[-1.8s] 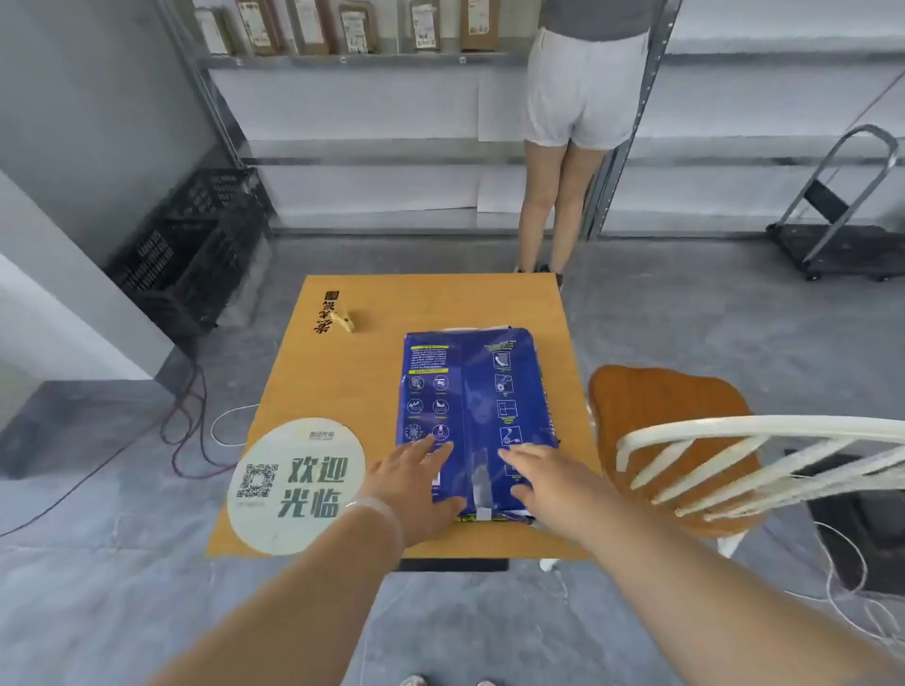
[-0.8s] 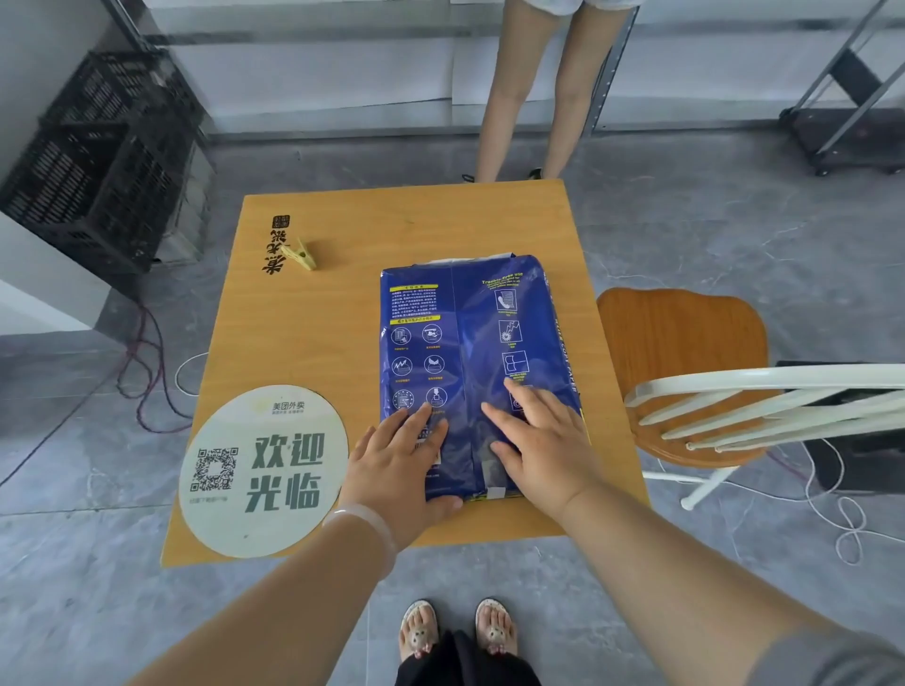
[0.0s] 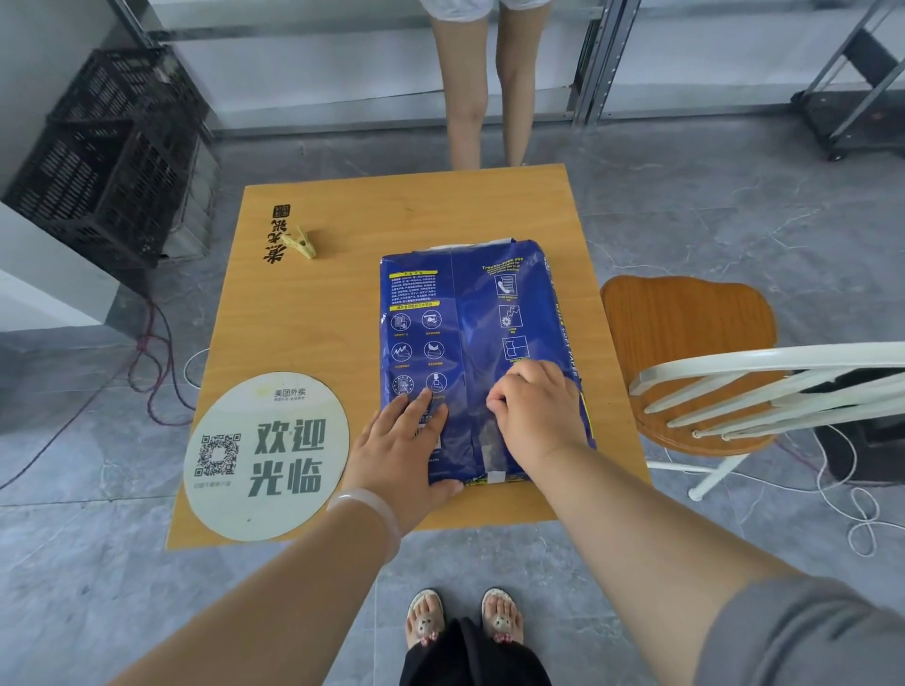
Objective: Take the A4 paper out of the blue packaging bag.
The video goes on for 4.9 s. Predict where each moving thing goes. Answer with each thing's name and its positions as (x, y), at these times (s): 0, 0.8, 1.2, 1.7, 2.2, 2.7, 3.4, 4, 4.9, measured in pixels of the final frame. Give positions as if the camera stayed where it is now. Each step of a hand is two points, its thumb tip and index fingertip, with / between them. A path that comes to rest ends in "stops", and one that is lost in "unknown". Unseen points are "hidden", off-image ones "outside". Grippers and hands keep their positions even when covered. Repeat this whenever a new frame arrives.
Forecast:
blue paper packaging bag: (478, 359) (486, 376) (485, 374) (480, 375) (481, 368) (481, 364) (479, 363) (478, 360) (476, 356)
left hand: (464, 471)/(442, 391) (462, 474)/(441, 392) (462, 470)/(444, 393) (466, 471)/(463, 407) (393, 419)/(375, 349) (389, 432)/(419, 378) (423, 443)/(407, 383) (395, 443)/(388, 389) (373, 492)/(390, 503)
right hand: (494, 401)/(493, 397) (559, 603)/(539, 597) (537, 498)/(526, 459) (504, 481)/(501, 427) (576, 394)/(589, 399) (599, 397)/(556, 348) (548, 436)/(554, 375) (584, 426)/(581, 375) (596, 458)/(574, 464)

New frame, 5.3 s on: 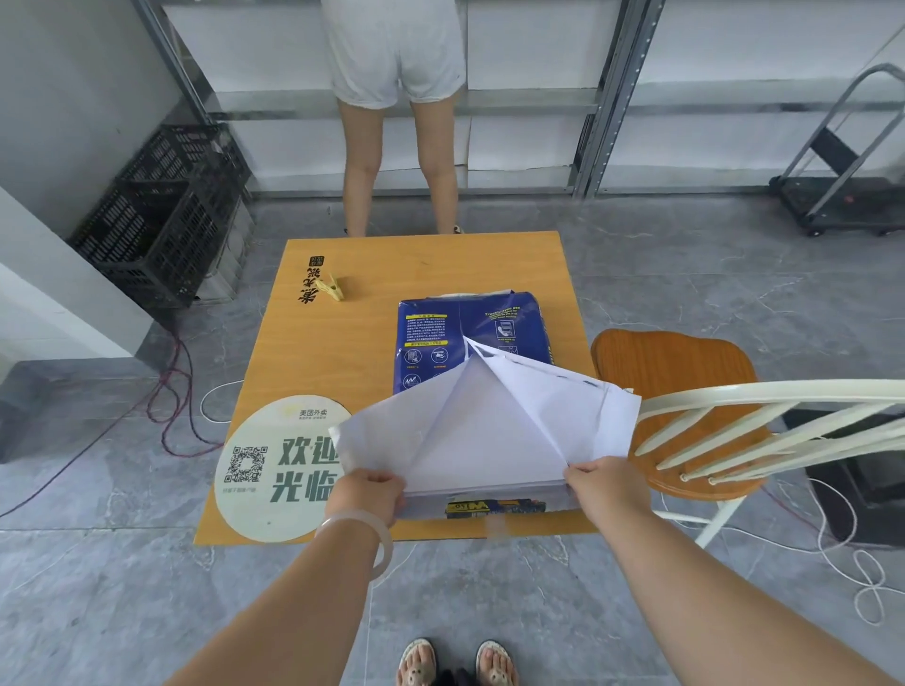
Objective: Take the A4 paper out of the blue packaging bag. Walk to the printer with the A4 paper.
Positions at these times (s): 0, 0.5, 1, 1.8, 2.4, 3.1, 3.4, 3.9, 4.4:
stack of white A4 paper: (481, 436) (481, 434) (480, 433) (481, 441) (483, 447) (488, 469) (487, 516) outside outside
left hand: (397, 486)/(404, 493) (400, 483)/(402, 498) (399, 484)/(393, 506) (406, 491)/(400, 500) (416, 491)/(411, 491) (420, 523)/(418, 520) (406, 591)/(406, 584) outside outside
right hand: (569, 464)/(572, 478) (558, 473)/(580, 479) (560, 469)/(579, 478) (557, 483)/(565, 490) (551, 484)/(553, 485) (560, 507)/(557, 506) (574, 584)/(571, 577) outside outside

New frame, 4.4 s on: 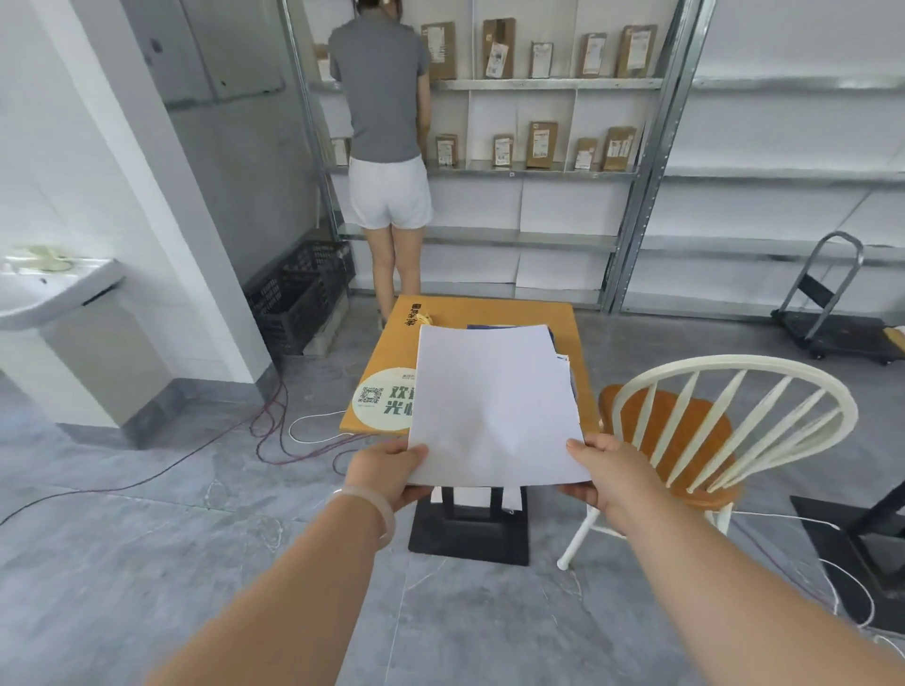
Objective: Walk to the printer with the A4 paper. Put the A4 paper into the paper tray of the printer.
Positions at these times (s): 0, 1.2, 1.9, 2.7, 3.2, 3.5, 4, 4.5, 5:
right hand: (565, 443)/(563, 440) outside unknown

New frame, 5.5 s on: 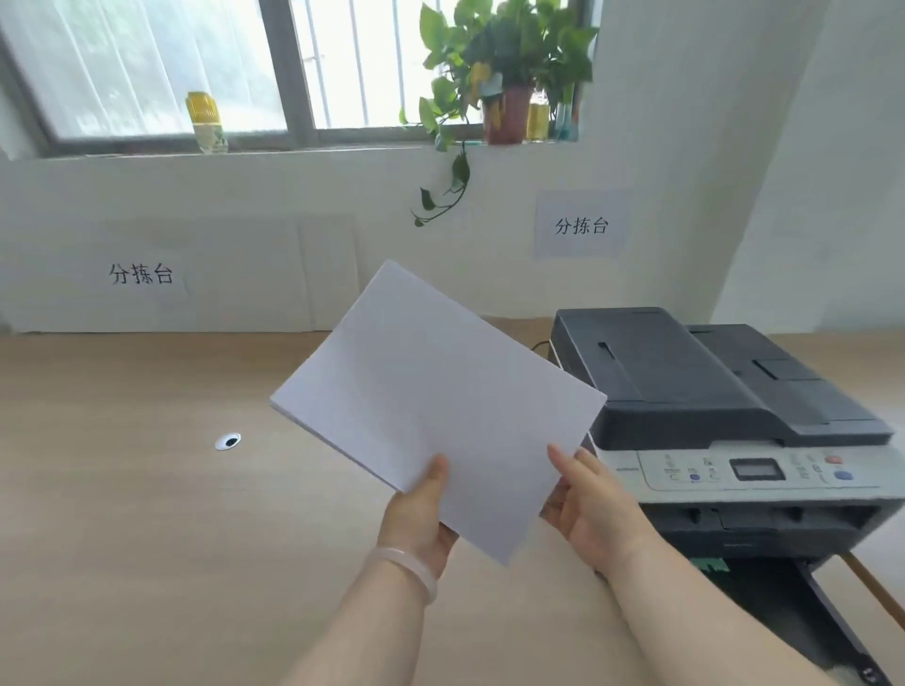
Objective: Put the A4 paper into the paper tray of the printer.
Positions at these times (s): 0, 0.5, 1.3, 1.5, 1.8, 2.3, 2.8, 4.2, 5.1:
stack of white A4 paper: (445, 403) (516, 489) (510, 611) (508, 581) (505, 580) (485, 543) (438, 451) (519, 559) (534, 536)
left hand: (447, 456)/(453, 450) (375, 473)/(387, 467) (443, 635)/(444, 634) (441, 611)/(441, 616) (438, 610)/(442, 611) (414, 571)/(417, 578) (390, 501)/(391, 498) (477, 579)/(482, 585) (481, 537)/(485, 534)
right hand: (543, 449)/(530, 439) (608, 496)/(600, 483) (580, 643)/(581, 627) (575, 623)/(574, 619) (570, 624)/(571, 622) (566, 548)/(569, 550) (589, 424)/(636, 408) (570, 577)/(558, 563) (598, 541)/(597, 528)

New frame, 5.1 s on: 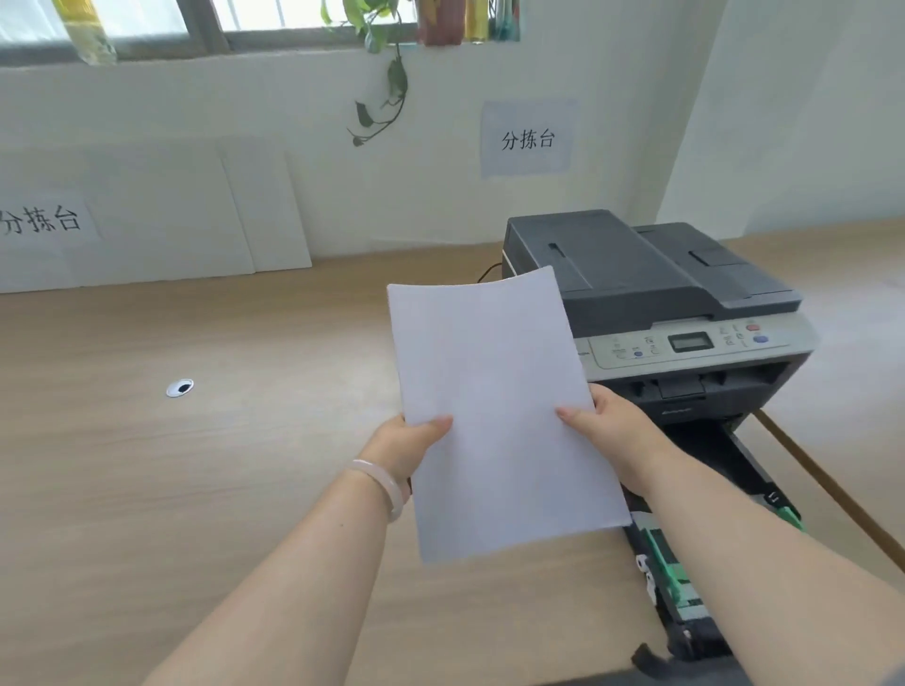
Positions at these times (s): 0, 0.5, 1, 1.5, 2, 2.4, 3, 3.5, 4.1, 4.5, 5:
stack of white A4 paper: (498, 413) (643, 517) (839, 606) (768, 545) (735, 517) (719, 506) (728, 501) (736, 503) (733, 503) (732, 504) (746, 502)
left hand: (449, 421)/(453, 418) (591, 505)/(581, 500) (779, 597)/(758, 590) (714, 518)/(681, 525) (655, 513)/(667, 507) (656, 492)/(642, 489) (643, 472)/(664, 489) (682, 526)/(655, 523) (687, 535)/(653, 518) (691, 534)/(656, 514) (717, 568)/(673, 523)
right hand: (556, 408)/(554, 399) (713, 502)/(705, 492) (900, 581)/(878, 580) (825, 523)/(810, 534) (786, 501)/(766, 500) (763, 486)/(751, 481) (771, 477)/(761, 478) (826, 529)/(801, 506) (825, 542)/(798, 508) (823, 544)/(794, 511) (886, 591)/(829, 523)

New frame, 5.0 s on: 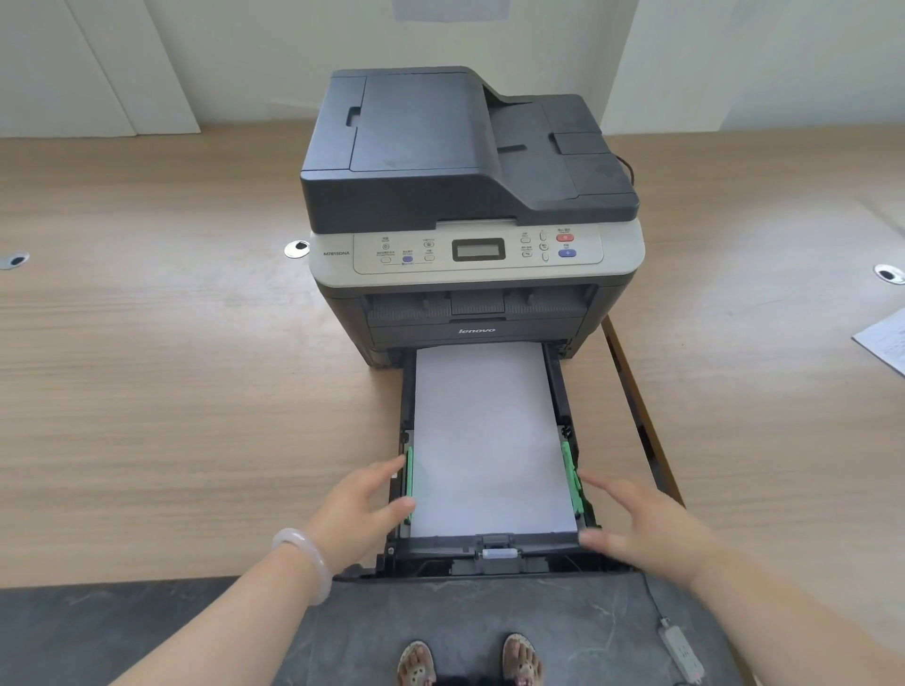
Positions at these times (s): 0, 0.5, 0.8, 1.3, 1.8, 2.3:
stack of white A4 paper: (486, 436) (487, 419) (482, 387) (479, 355) hidden hidden
black printer paper tray with green guides: (491, 458) (491, 441) (485, 411) (483, 377) (477, 365) (475, 360)
left hand: (414, 498)/(405, 449) (402, 537)/(411, 463) (404, 467)/(363, 380) (405, 401)/(338, 319) (406, 364)/(352, 345) (404, 356)/(356, 339)
right hand: (576, 539)/(574, 465) (596, 534)/(563, 472) (573, 468)/(583, 385) (560, 400)/(596, 321) (550, 364)/(583, 331) (548, 355)/(583, 327)

